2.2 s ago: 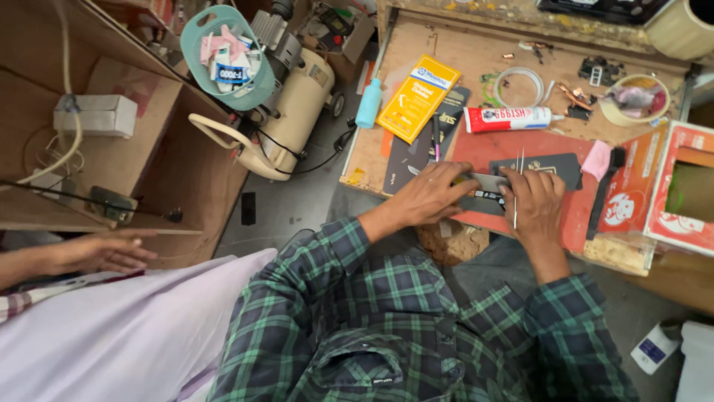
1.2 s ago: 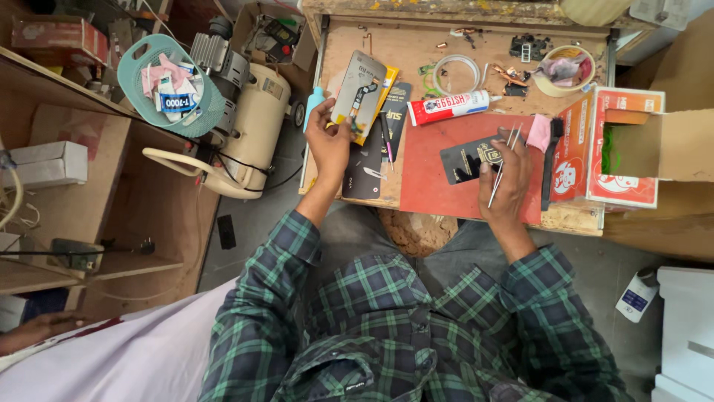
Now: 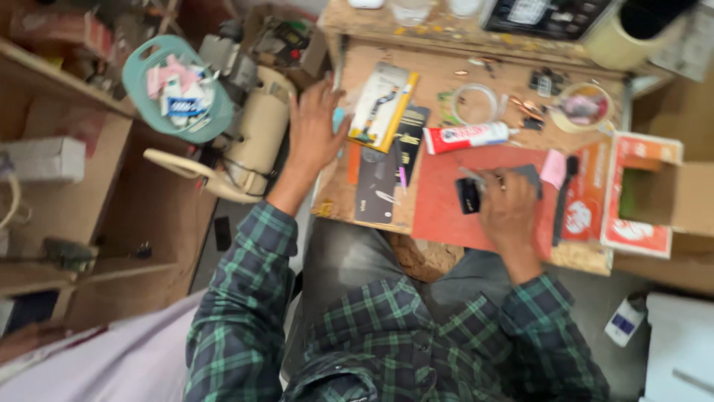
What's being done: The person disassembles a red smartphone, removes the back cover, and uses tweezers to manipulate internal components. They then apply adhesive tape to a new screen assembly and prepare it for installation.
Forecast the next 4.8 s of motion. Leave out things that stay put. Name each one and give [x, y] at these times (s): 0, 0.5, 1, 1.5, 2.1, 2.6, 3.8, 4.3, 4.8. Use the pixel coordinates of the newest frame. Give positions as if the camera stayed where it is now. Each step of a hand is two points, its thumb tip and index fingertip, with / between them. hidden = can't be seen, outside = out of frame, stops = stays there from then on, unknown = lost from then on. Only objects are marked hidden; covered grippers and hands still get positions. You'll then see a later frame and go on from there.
red smartphone: hidden hidden hidden hidden outside [415, 187] [439, 211] [437, 248] [432, 270]
yellow OG Prime packet with handwriting: hidden hidden hidden hidden outside [441, 169] [448, 208] stops
left hand: [348, 117]/[338, 92] outside unknown
right hand: [483, 192]/[482, 175] [483, 187]/[483, 168] [471, 182]/[479, 163] [475, 191]/[486, 167] [478, 204]/[486, 180] [509, 194]/[513, 176] [450, 225]/[467, 211] [451, 265]/[457, 258] [437, 288]/[453, 285]

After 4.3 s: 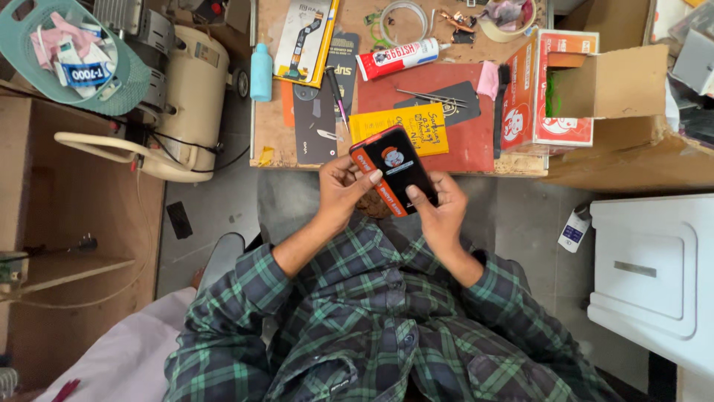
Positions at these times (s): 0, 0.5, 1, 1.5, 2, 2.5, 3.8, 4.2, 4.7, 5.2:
red smartphone: [394, 171] [390, 190] [383, 192] [394, 192] [394, 191] [379, 188] [357, 216] [356, 223] stops
metal tweezers: [431, 96] [431, 96] [431, 96] [431, 96] [431, 96] [431, 96] [433, 221] [429, 250] [427, 263] [425, 267]
left hand: [376, 175]/[378, 157] [373, 177]/[381, 172] [374, 181]/[385, 166] [377, 187]/[395, 145] [382, 199]/[394, 147] [373, 167]/[376, 158] [342, 200]/[344, 193] [339, 206]/[342, 198] [340, 215]/[342, 207] [340, 216]/[342, 208]
right hand: [411, 187]/[417, 180] [396, 206]/[410, 199] [399, 209]/[411, 202] [410, 212]/[412, 205] [408, 208]/[414, 203] [397, 201]/[397, 192] [401, 221]/[402, 213] [388, 241]/[394, 228] [383, 248]/[391, 239] [381, 249]/[388, 242]

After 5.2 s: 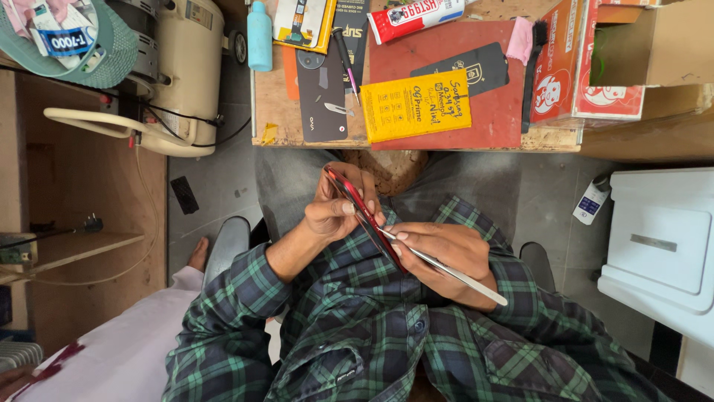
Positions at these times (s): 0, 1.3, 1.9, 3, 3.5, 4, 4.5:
red smartphone: [364, 219] [358, 176] [369, 180] [380, 171] [382, 169] [382, 169] [396, 165]
metal tweezers: [444, 267] [450, 187] [416, 200] [425, 197] [417, 196] [417, 198] [435, 191]
left hand: [350, 208]/[351, 198] [359, 156]/[355, 140] [347, 147]/[364, 141] [338, 145]/[369, 129] [339, 146]/[371, 129] [344, 151]/[371, 127] [382, 182]/[383, 132]
right hand: [394, 245]/[403, 238] [423, 171]/[420, 161] [384, 208]/[383, 181] [393, 205]/[388, 167] [381, 219]/[393, 152] [386, 213]/[395, 154] [405, 193]/[406, 157]

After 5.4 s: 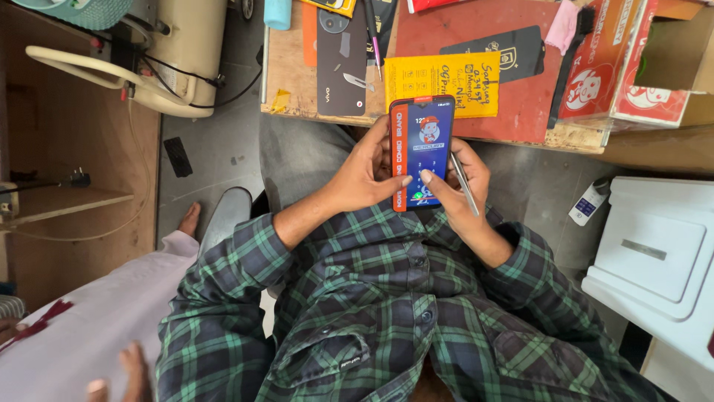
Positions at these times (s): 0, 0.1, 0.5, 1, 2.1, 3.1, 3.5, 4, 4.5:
red smartphone: [421, 153] [421, 153] [416, 151] [415, 151] [413, 151] [408, 148] [408, 148] [407, 148] [399, 168]
left hand: [410, 181]/[413, 117] [409, 178]/[409, 111] [407, 181]/[401, 104] [407, 185]/[399, 102] [406, 192]/[392, 97] [394, 171]/[392, 98] [394, 169]/[392, 97] [390, 161]/[391, 99] [381, 115]/[385, 103]
right hand: [422, 173]/[432, 142] [420, 174]/[430, 142] [418, 181]/[429, 138] [419, 184]/[427, 140] [419, 189]/[425, 142] [419, 192]/[424, 134] [418, 193]/[424, 134] [414, 204]/[421, 135] [423, 186]/[411, 153]

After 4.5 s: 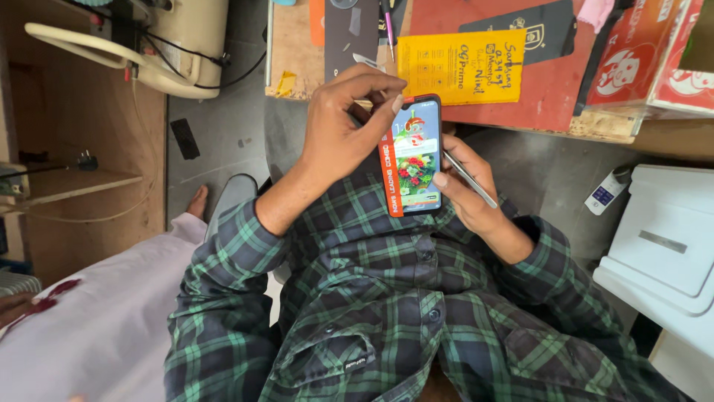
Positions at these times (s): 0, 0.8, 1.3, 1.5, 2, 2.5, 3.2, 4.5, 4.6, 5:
red smartphone: [411, 156] [418, 171] [419, 170] [420, 171] [420, 169] [420, 168] [421, 162] [408, 149] [410, 151] [422, 163]
metal tweezers: [470, 179] [471, 177] [477, 178] [475, 179] [477, 178] [477, 179] [484, 178] outside stops
left hand: [393, 99]/[397, 85] [411, 129]/[409, 125] [420, 160]/[418, 157] [427, 170]/[421, 169] [428, 173]/[421, 173] [428, 177]/[422, 175] [408, 152]/[369, 89] [382, 179]/[439, 115] [384, 183]/[440, 127] [391, 197]/[439, 155]
right hand: [436, 175]/[424, 140] [436, 163]/[426, 151] [443, 163]/[431, 152] [438, 164]/[431, 152] [435, 173]/[433, 150] [435, 174]/[433, 152] [442, 171]/[439, 143] [507, 81]/[514, 61] [469, 133]/[490, 131] [443, 142]/[464, 137]

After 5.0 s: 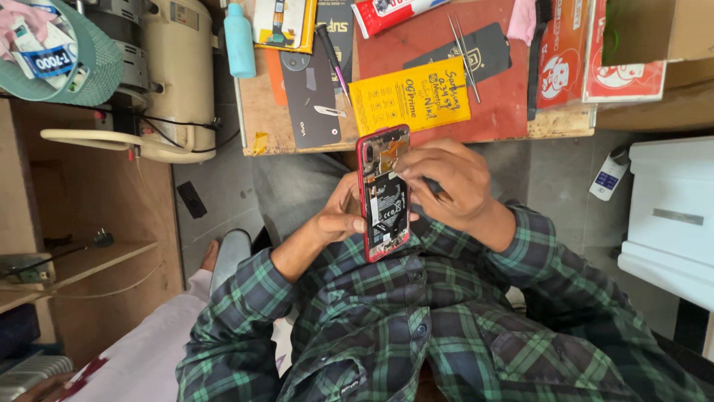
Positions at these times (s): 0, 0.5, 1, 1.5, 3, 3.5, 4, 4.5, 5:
red smartphone: [385, 193] [388, 196] [394, 199] [389, 189] [392, 190] [385, 181] [386, 176] [381, 174] [339, 149]
left hand: [364, 228]/[403, 181] [367, 233]/[408, 184] [375, 237]/[398, 181] [379, 226]/[395, 170] [381, 231]/[400, 173] [390, 233]/[398, 160] [399, 236]/[395, 149] [390, 227]/[376, 138] [351, 193]/[335, 109]
right hand: [399, 172]/[411, 166] [405, 183]/[400, 162] [395, 189]/[406, 181] [389, 193]/[404, 172] [398, 187]/[418, 157] [394, 194]/[396, 175] [398, 198]/[397, 186] [410, 188]/[410, 178] [383, 220]/[383, 144]

